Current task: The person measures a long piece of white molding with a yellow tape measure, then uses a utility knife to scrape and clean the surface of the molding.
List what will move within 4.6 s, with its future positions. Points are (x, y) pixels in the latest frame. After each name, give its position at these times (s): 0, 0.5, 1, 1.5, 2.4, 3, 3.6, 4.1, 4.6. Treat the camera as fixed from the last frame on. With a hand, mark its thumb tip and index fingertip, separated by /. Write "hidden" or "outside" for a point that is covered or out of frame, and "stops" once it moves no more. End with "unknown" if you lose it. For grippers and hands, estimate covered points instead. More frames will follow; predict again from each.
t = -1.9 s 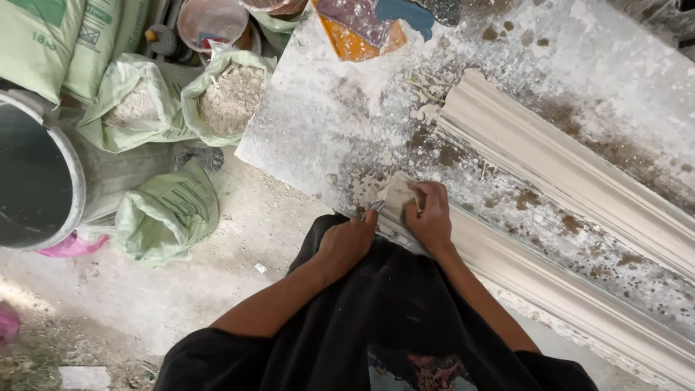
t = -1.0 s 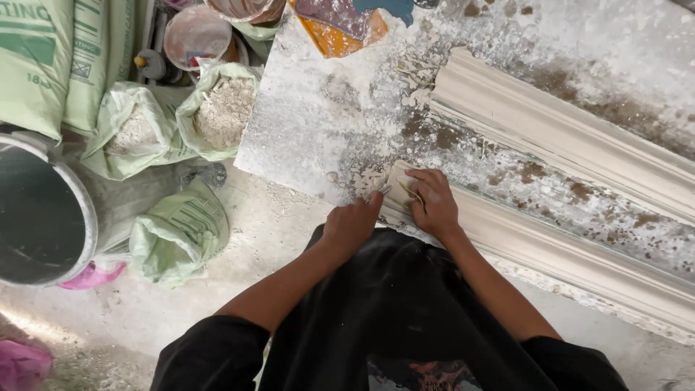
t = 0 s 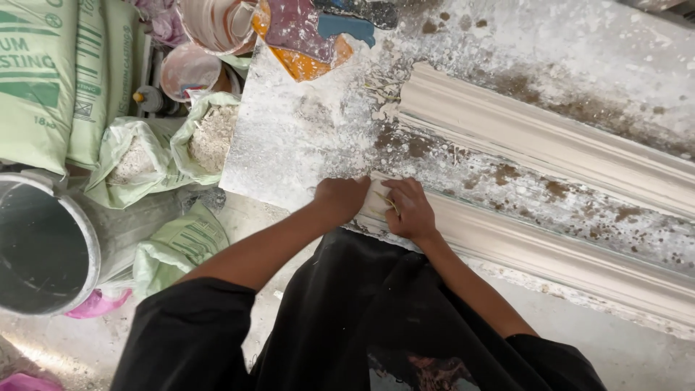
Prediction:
putty knife with purple and yellow handle: hidden hidden (421, 214) (406, 206) (415, 198) (423, 193) (455, 212) (561, 218) (637, 237)
left hand: (357, 197)/(359, 188) (353, 181)/(354, 168) (389, 210)/(373, 187) (385, 212)/(383, 195) (408, 215)/(386, 188) (417, 197)/(426, 188) (452, 216)/(462, 203) (567, 218)/(567, 201) (644, 243)/(638, 230)
right hand: (393, 209)/(392, 203) (391, 209)/(392, 188) (430, 232)/(419, 202) (423, 220)/(405, 199) (419, 225)/(417, 196) (560, 266)/(612, 273) (565, 245)/(613, 238) (557, 245)/(604, 237) outside

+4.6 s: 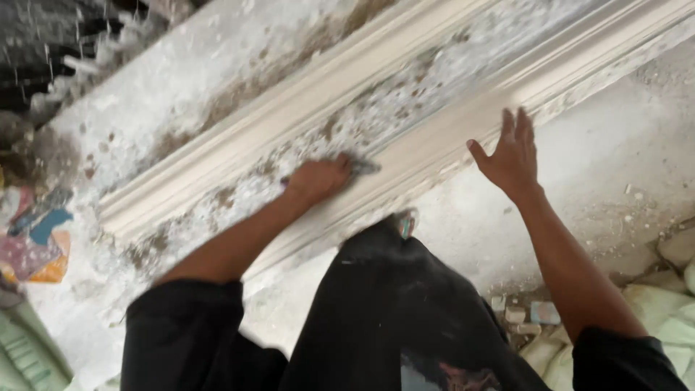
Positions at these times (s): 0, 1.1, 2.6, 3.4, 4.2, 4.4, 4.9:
putty knife with purple and yellow handle: (339, 172) (656, 43) outside outside outside outside outside
left hand: (344, 173)/(340, 162) (657, 46)/(655, 28) outside outside outside outside outside
right hand: (466, 142)/(500, 110) outside outside outside outside outside outside

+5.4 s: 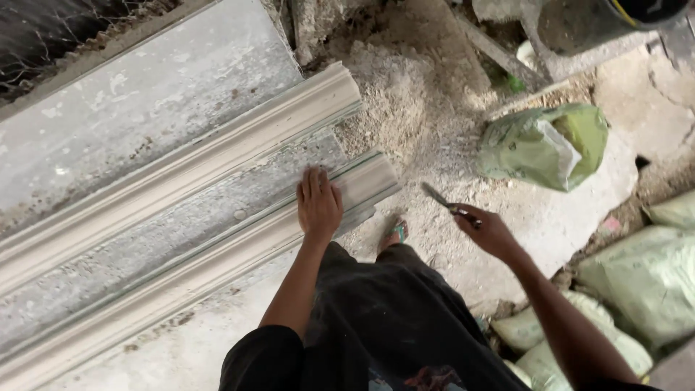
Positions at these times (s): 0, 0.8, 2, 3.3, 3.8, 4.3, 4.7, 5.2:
putty knife with purple and yellow handle: (451, 206) (450, 199) (414, 184) (418, 123) (398, 109) (385, 80) (401, 57) (415, 187)
left hand: (331, 181)/(323, 167) (340, 184)/(333, 171) (337, 187)/(332, 173) (289, 119)/(270, 108) (290, 121)/(271, 109) (289, 122)/(271, 111) (287, 120)/(270, 108) (285, 117)/(266, 104)
right hand: (455, 217)/(453, 204) (457, 209)/(454, 196) (429, 188)/(428, 190) (421, 128)/(417, 120) (405, 114)/(399, 110) (396, 91)/(391, 88) (401, 74)/(395, 71) (413, 187)/(414, 194)

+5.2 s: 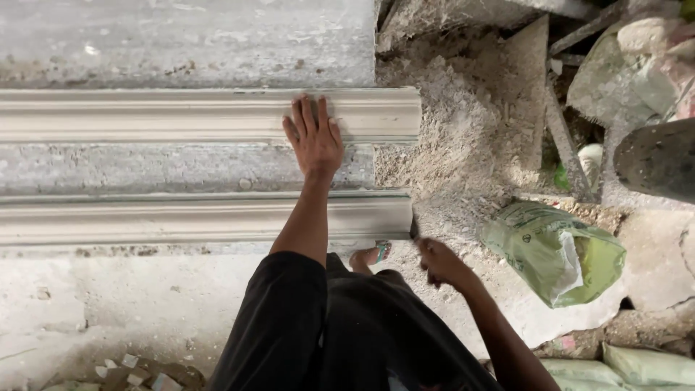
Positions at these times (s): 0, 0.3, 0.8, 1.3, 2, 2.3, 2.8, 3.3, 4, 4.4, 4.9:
putty knife with purple and yellow handle: (419, 241) (474, 224) (163, 296) (41, 369) outside outside outside outside outside outside outside
left hand: (331, 117)/(319, 94) (336, 142)/(328, 124) (144, 305)/(182, 291) (11, 385)/(50, 358) outside outside outside outside outside outside outside
right hand: (418, 242)/(415, 245) (472, 231)/(466, 252) (181, 289)/(185, 314) (59, 375)/(77, 373) outside outside outside outside outside outside outside

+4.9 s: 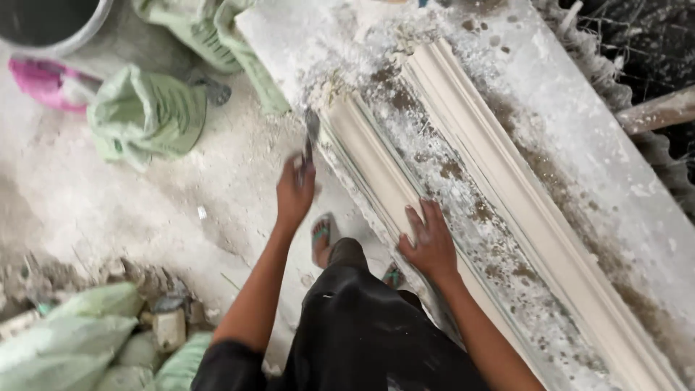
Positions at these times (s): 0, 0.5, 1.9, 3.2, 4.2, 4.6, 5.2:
putty knife with purple and yellow handle: (308, 147) (375, 195) (442, 235) (483, 299) (520, 363) outside outside
left hand: (310, 169)/(302, 155) (354, 194)/(373, 189) (416, 235)/(429, 237) (458, 298)/(471, 298) (493, 358)/(505, 360) (522, 390)/(528, 390) outside
right hand: (403, 236)/(407, 211) (464, 279)/(488, 262) (513, 348)/(541, 356) outside outside outside outside

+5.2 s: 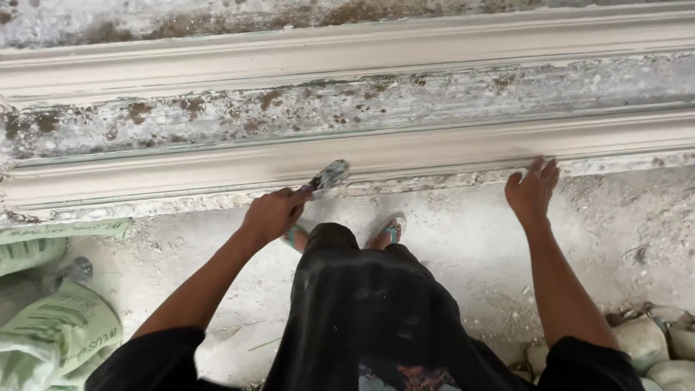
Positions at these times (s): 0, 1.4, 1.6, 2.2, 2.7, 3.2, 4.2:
putty knife with purple and yellow handle: (317, 182) (444, 176) (436, 176) (487, 167) (539, 166) (569, 167) (646, 166)
left hand: (301, 205)/(311, 195) (421, 198)/(429, 191) (424, 194)/(437, 181) (470, 190)/(476, 179) (520, 188)/(525, 179) (554, 188)/(561, 179) (635, 188)/(635, 179)
right hand: (515, 172)/(543, 153) (520, 197)/(534, 165) (530, 193)/(540, 161) (617, 170)/(648, 150) (627, 175)/(650, 150) (641, 178)/(668, 150) outside

